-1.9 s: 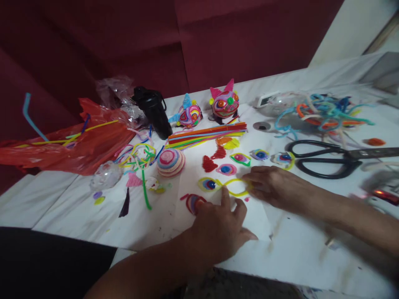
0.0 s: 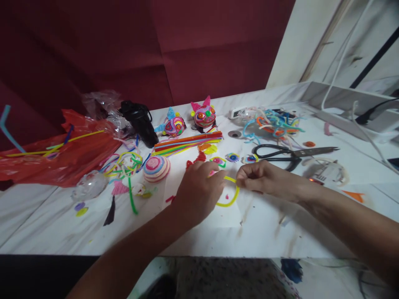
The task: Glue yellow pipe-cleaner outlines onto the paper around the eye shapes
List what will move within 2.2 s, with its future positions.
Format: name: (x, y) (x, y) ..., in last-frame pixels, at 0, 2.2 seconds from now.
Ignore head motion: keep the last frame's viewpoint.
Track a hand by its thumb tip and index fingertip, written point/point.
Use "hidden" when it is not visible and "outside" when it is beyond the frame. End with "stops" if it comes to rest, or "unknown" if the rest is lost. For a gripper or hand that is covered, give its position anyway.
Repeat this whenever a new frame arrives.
left hand: (222, 181)/(225, 177) (215, 175)/(215, 176)

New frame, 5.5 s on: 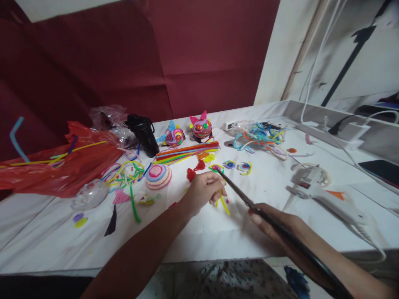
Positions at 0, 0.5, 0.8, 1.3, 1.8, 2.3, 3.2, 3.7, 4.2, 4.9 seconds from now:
large black-handled scissors: (259, 211) (267, 161) (262, 161) (266, 164) stops
yellow pipe cleaner: (223, 202) (215, 193) (209, 196) (227, 185) (217, 174) (218, 184) (216, 190) (211, 186) stops
left hand: (225, 183)/(223, 185) (218, 184)/(218, 180) (219, 185)/(219, 181) (223, 185)/(220, 180) (211, 177)/(215, 182) (211, 188)/(215, 190) (208, 194)/(206, 200) (195, 185)/(201, 185) (200, 192)/(203, 191) (192, 189)/(202, 186)
right hand: (256, 218)/(251, 218) (263, 164)/(270, 162) (264, 166)/(267, 161) (231, 188)/(217, 191) (225, 176)/(222, 179) (223, 185)/(221, 190) (225, 191)/(222, 197) (225, 187)/(222, 192) stops

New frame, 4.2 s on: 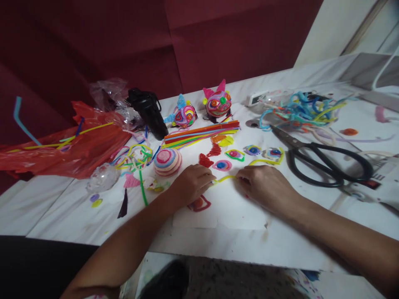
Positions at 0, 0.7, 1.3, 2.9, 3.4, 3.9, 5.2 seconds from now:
left hand: (213, 182)/(216, 181) (204, 180)/(215, 177) (211, 190)/(221, 185) (213, 194)/(223, 187) (208, 179)/(214, 166) (200, 171)/(207, 168) (212, 190)/(217, 180)

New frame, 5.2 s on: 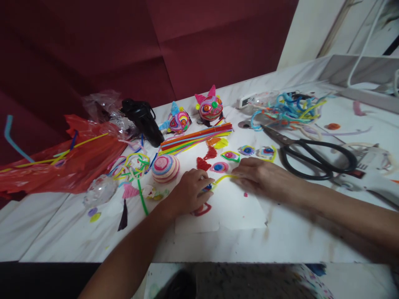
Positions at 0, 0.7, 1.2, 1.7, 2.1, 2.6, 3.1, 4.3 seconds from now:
left hand: (212, 193)/(216, 183) (212, 192)/(217, 182) (212, 195)/(215, 179) (212, 194)/(214, 178) (212, 194)/(215, 179) (205, 179)/(207, 171) (210, 178)/(217, 177) (222, 176)/(229, 178)
right hand: (237, 178)/(231, 178) (233, 178)/(230, 180) (231, 176)/(227, 176) (233, 177)/(227, 179) (235, 178)/(231, 181) (249, 162)/(245, 167) (265, 177)/(269, 187) (245, 182)/(237, 183)

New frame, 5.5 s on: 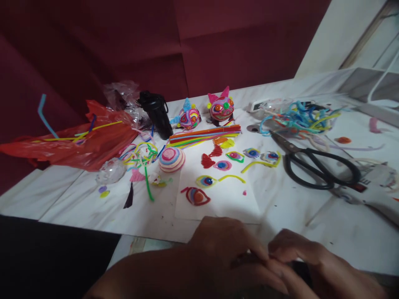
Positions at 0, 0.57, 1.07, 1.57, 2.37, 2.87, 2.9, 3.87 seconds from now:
left hand: outside/(272, 266) outside unknown

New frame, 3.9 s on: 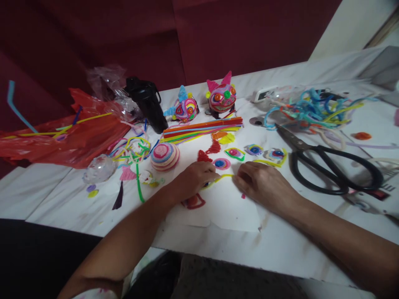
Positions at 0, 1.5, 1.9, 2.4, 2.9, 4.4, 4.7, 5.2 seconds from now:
left hand: (217, 178)/(221, 180) (217, 178)/(222, 181) (217, 179)/(222, 181) (218, 179)/(222, 181) (218, 179)/(222, 181) (208, 168)/(217, 168) (208, 172)/(218, 175) (204, 173)/(214, 176)
right hand: (238, 177)/(242, 183) (247, 169)/(241, 175) (242, 179)/(232, 183) (240, 183)/(230, 185) (235, 180)/(233, 189) (249, 177)/(234, 179) (249, 177)/(234, 178) (257, 165)/(245, 162)

